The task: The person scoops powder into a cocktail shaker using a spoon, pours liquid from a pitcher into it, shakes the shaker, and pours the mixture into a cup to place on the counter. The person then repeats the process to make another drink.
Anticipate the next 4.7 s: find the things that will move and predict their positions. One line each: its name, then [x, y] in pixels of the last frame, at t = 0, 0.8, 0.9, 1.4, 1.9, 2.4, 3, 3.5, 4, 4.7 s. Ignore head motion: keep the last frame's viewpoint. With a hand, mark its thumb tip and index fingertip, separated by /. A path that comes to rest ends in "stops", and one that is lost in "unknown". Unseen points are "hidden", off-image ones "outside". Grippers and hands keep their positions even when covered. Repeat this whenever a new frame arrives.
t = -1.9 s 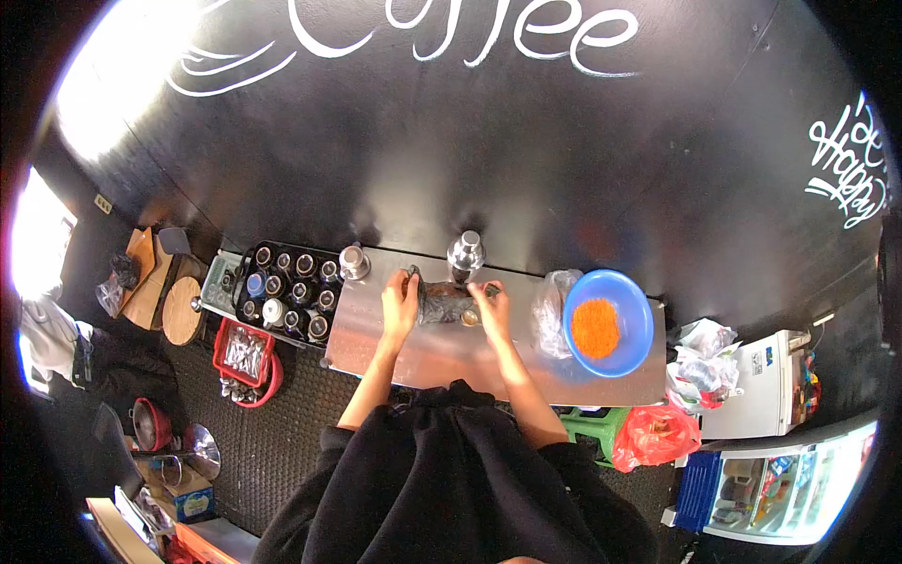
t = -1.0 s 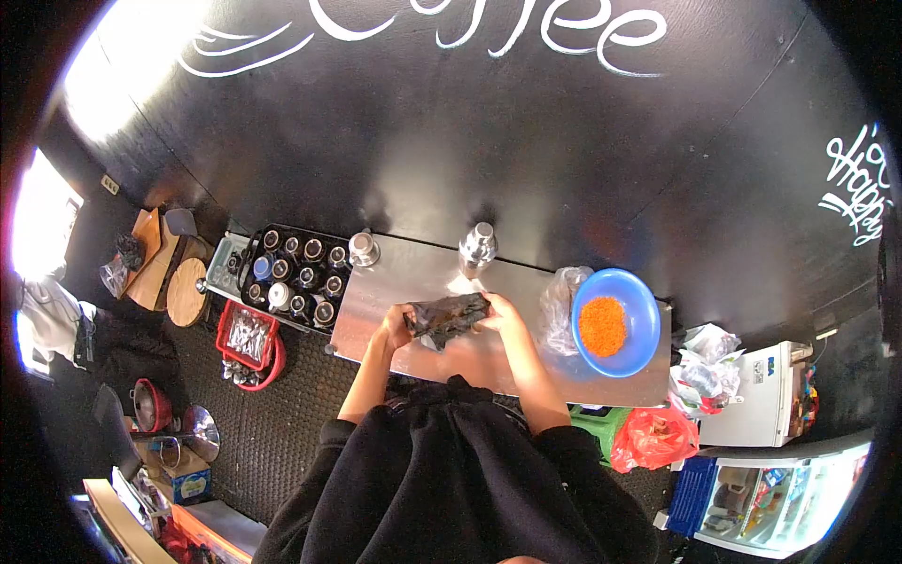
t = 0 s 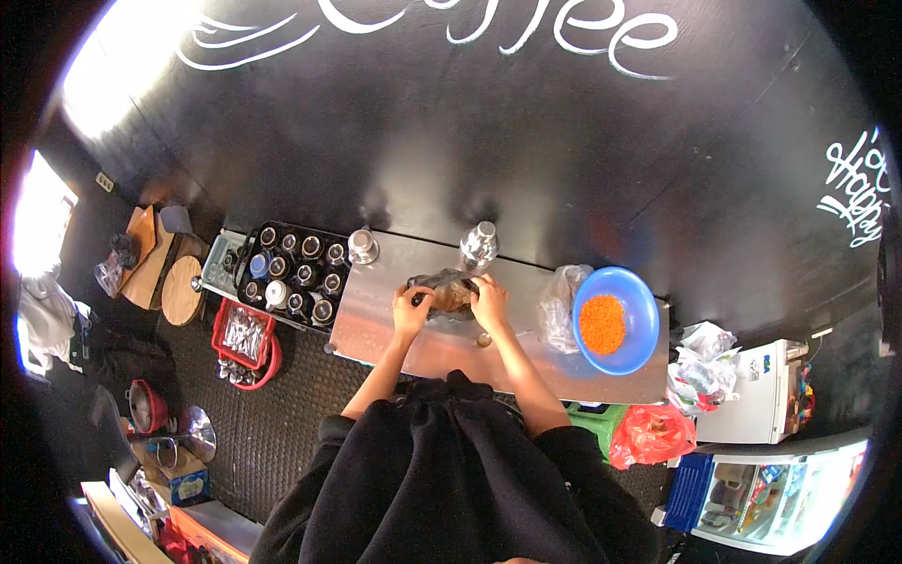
left hand: [430, 298]/[427, 292] [430, 318]/[426, 291] [428, 316]/[424, 290] [427, 311]/[427, 280] [447, 306]/[444, 286] [439, 297]/[438, 288] [444, 293]/[441, 286] [437, 287]/[435, 283] [445, 284]/[444, 278] [431, 285]/[429, 265]
right hand: [471, 295]/[471, 281] [451, 303]/[451, 296] [452, 303]/[453, 298] [460, 286]/[460, 285] [463, 292]/[464, 287] [473, 298]/[478, 287] [478, 286]/[482, 286] [489, 283]/[492, 284] [483, 286]/[487, 284] [464, 257]/[498, 226]

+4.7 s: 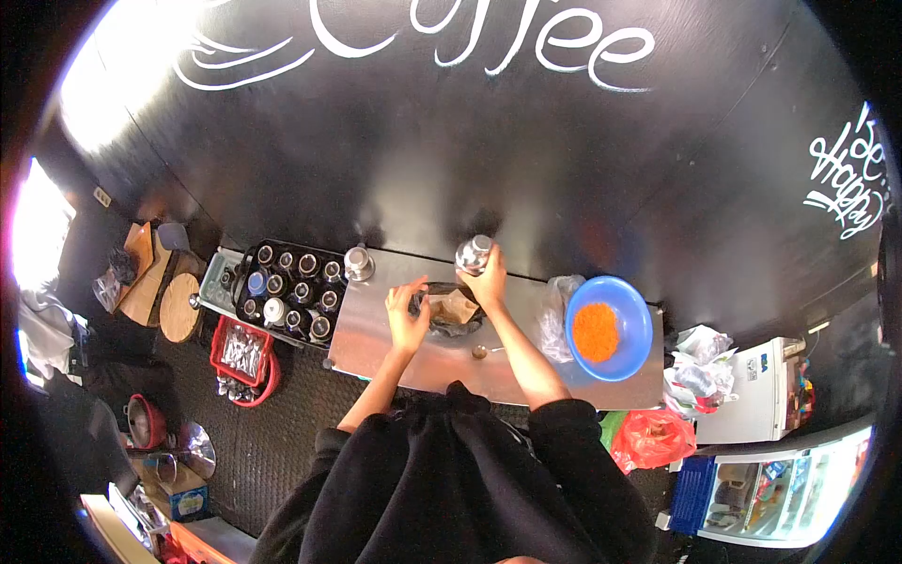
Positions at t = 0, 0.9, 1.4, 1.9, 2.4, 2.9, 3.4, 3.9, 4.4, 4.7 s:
steel cocktail shaker body: [469, 266] [492, 337] [504, 343] [474, 350] [453, 344] stops
steel cocktail shaker lid: [476, 251] [538, 301] [566, 290] [524, 310] [514, 309] stops
metal spoon: [490, 351] [490, 351] [490, 351] [490, 351] [490, 351] [510, 358] [555, 328] [551, 320] [525, 304] [493, 304]
left hand: [426, 300]/[424, 280] [492, 365]/[505, 327] [499, 387]/[513, 320] [481, 377]/[478, 331] [467, 370]/[447, 333] [443, 321]/[436, 307] [455, 305]/[453, 301] stops
right hand: [457, 271]/[490, 240] [510, 340]/[516, 288] [562, 325]/[524, 275] [520, 296]/[511, 305] [499, 305]/[520, 307] [506, 350]/[507, 345] [535, 332]/[535, 331] [517, 322]/[518, 319] [503, 304]/[497, 301] [483, 308]/[481, 302]

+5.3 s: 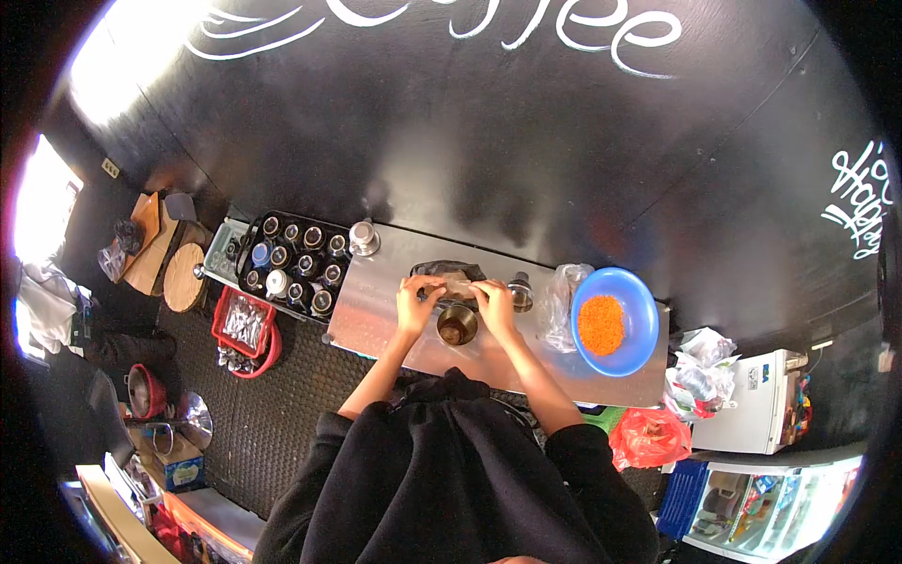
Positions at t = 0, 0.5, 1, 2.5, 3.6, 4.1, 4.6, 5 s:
metal spoon: [469, 286] [499, 276] [511, 275] [492, 285] [503, 281] [510, 279] [515, 284] [487, 318]
right hand: [471, 287]/[472, 284] [516, 268]/[516, 269] [532, 271]/[531, 271] [496, 277]/[498, 274] [521, 276]/[517, 274] [534, 274]/[530, 273] [547, 279]/[542, 280] [508, 318]/[502, 314]

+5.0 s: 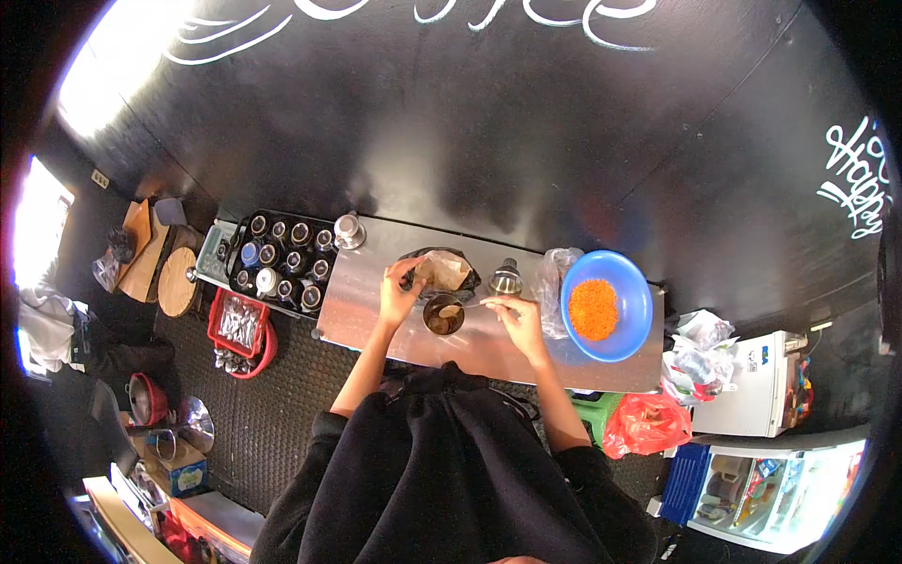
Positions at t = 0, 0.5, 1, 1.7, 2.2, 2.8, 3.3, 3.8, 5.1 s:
steel cocktail shaker body: [443, 314] [443, 314] [443, 314] [443, 314] [443, 314] [443, 314] [443, 314] [445, 316] [590, 376]
metal spoon: [471, 306] [462, 318] [459, 314] [490, 288] [494, 284] [467, 290] stops
left hand: [423, 284]/[422, 258] [430, 300]/[422, 264] [431, 304]/[424, 268] [418, 285]/[414, 266] [437, 282]/[445, 275] [384, 291]/[391, 281] [398, 299]/[393, 282] [460, 342]/[438, 300] [600, 396]/[596, 362]
right hand: [494, 305]/[487, 301] [482, 322]/[469, 316] [473, 316]/[465, 310] [527, 282]/[521, 280] [530, 280]/[524, 281] [485, 284]/[482, 286] [493, 306]/[494, 303] [482, 322]/[476, 317] [596, 414]/[587, 412]

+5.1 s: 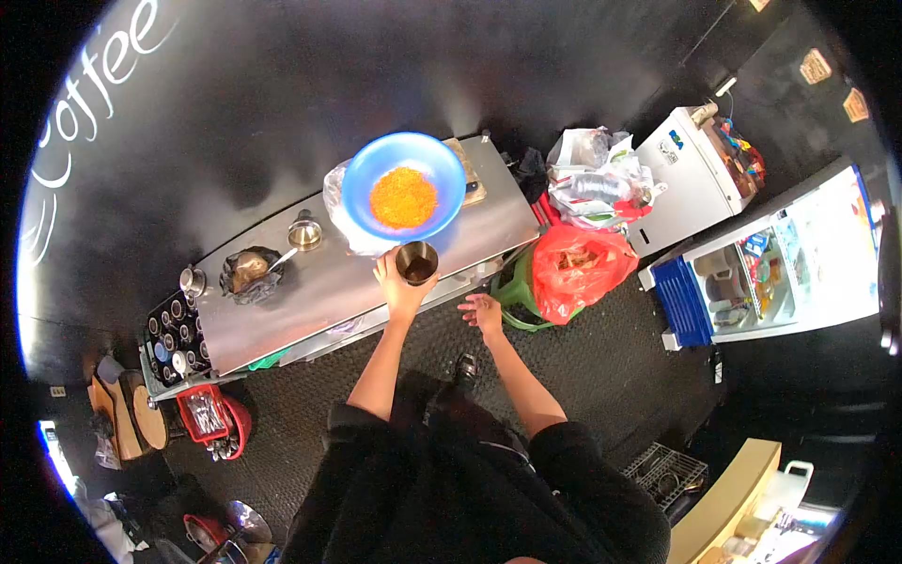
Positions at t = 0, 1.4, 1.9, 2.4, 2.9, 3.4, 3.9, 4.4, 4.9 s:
steel cocktail shaker body: [416, 262] [398, 269] [317, 273] [291, 261] stops
clear plastic pitcher: hidden [508, 309] [443, 286] [355, 266] [338, 263] [321, 268] [314, 282] [319, 280] [311, 275]
left hand: [437, 275]/[400, 246] [423, 278]/[384, 255] [338, 282]/[297, 266] [298, 286]/[281, 274] [310, 277]/[335, 268] [303, 283]/[330, 268] stops
right hand: [474, 294]/[467, 297] [526, 327]/[525, 335] [483, 298]/[481, 308] [390, 275]/[393, 284] [367, 271]/[377, 282] [345, 270]/[365, 286] [330, 271]/[356, 290] [336, 269]/[359, 278] [328, 263]/[360, 280]

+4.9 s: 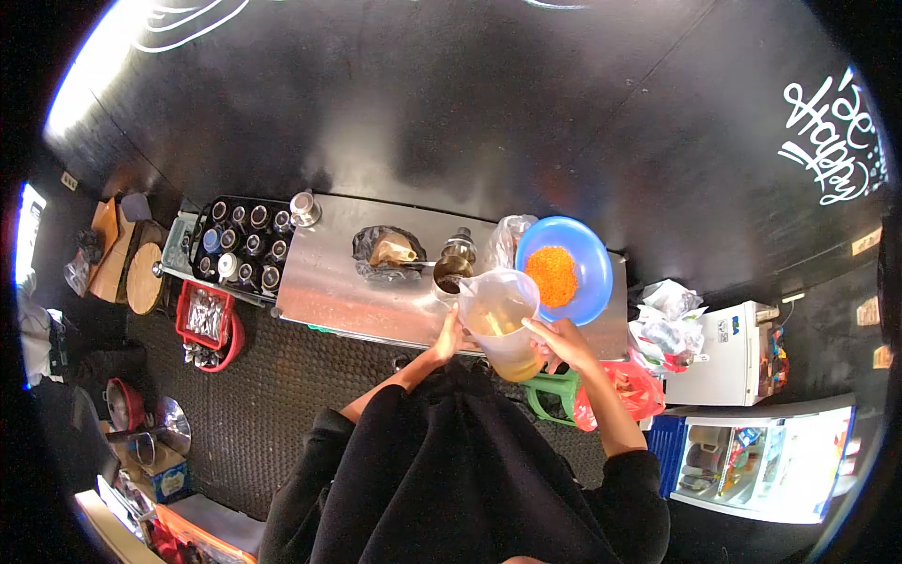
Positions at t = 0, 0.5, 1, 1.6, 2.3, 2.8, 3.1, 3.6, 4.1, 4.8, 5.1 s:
steel cocktail shaker body: [451, 275] [451, 275] [451, 275] [451, 275] [451, 275] [447, 277] [426, 287] [402, 293] [398, 301] [428, 271] [465, 278]
steel cocktail shaker lid: [459, 245] [459, 245] [459, 245] [459, 245] [459, 245] [459, 245] [459, 245] [459, 245] [441, 234] [470, 243] [505, 261]
clear plastic pitcher: [502, 319] [503, 321] [502, 320] [503, 319] [519, 305] [511, 290] [501, 265] [510, 244] stops
left hand: [453, 302]/[479, 303] [454, 303]/[482, 305] [457, 300]/[479, 302] [457, 298]/[480, 303] [463, 306]/[445, 292] [462, 292]/[439, 258] [439, 304]/[418, 266] [415, 308]/[396, 271] [412, 317]/[391, 282] [446, 301]/[428, 250] [483, 306]/[472, 246]
right hand: [527, 321]/[535, 345] [528, 322]/[536, 345] [527, 323]/[532, 337] [526, 322]/[531, 333] [542, 330]/[537, 337] [529, 317]/[520, 322] [526, 288]/[513, 297] [467, 196]/[469, 191] [432, 217]/[444, 222] [446, 269]/[513, 220] [471, 296]/[542, 238]

